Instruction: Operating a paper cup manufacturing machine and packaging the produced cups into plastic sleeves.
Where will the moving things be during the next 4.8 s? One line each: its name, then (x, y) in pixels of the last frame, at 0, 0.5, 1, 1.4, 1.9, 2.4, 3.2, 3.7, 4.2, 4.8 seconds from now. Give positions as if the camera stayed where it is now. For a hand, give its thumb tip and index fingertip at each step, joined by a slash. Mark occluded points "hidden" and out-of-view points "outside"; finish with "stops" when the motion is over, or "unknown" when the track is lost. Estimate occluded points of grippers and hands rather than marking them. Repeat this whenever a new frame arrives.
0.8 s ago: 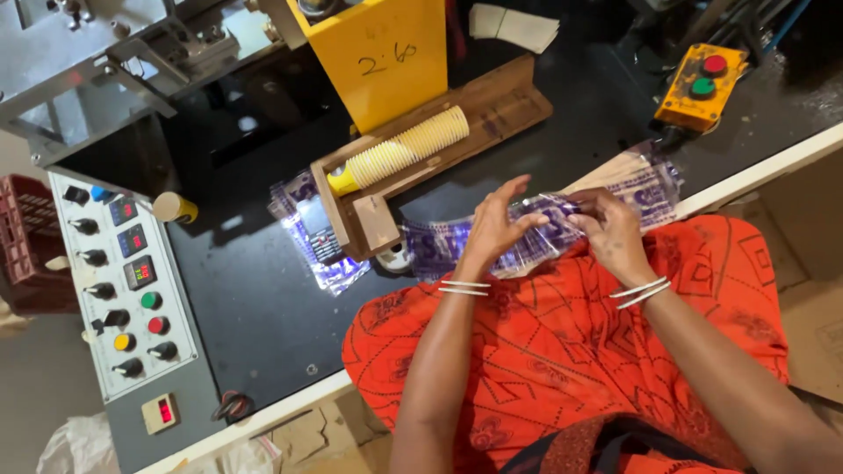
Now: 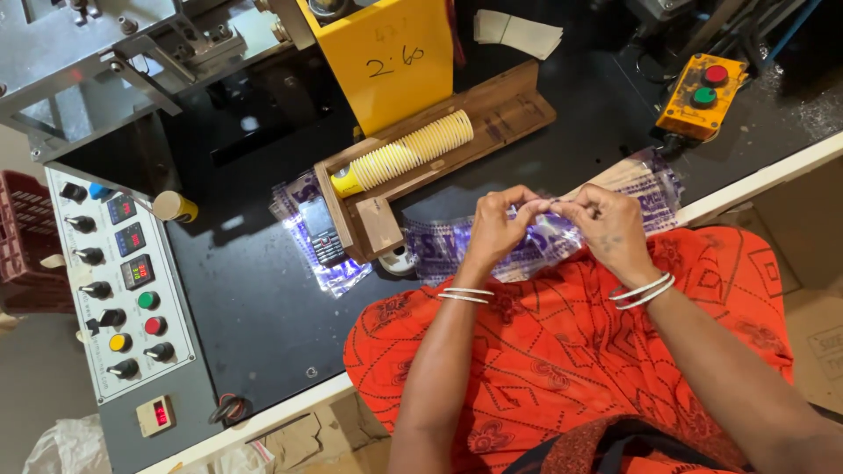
clear plastic sleeve with purple print: (544, 232) (541, 235) (532, 215) (503, 202) (501, 205) (496, 203) (507, 216) (504, 215) (504, 208) (504, 220)
left hand: (545, 202)/(544, 206) (547, 204)/(546, 206) (535, 188)/(522, 177) (535, 198)/(529, 191) (533, 205)/(529, 203) (535, 203)/(531, 202) (529, 202)/(527, 199) (524, 200)/(521, 202) (532, 206)/(529, 207) (490, 176)/(488, 179)
right hand: (559, 208)/(572, 219) (558, 212)/(560, 214) (553, 218)/(550, 215) (545, 238)/(542, 208) (547, 210)/(543, 196) (543, 208)/(545, 187) (541, 195)/(545, 188) (537, 193)/(539, 186) (555, 184)/(554, 180) (523, 223)/(515, 167)

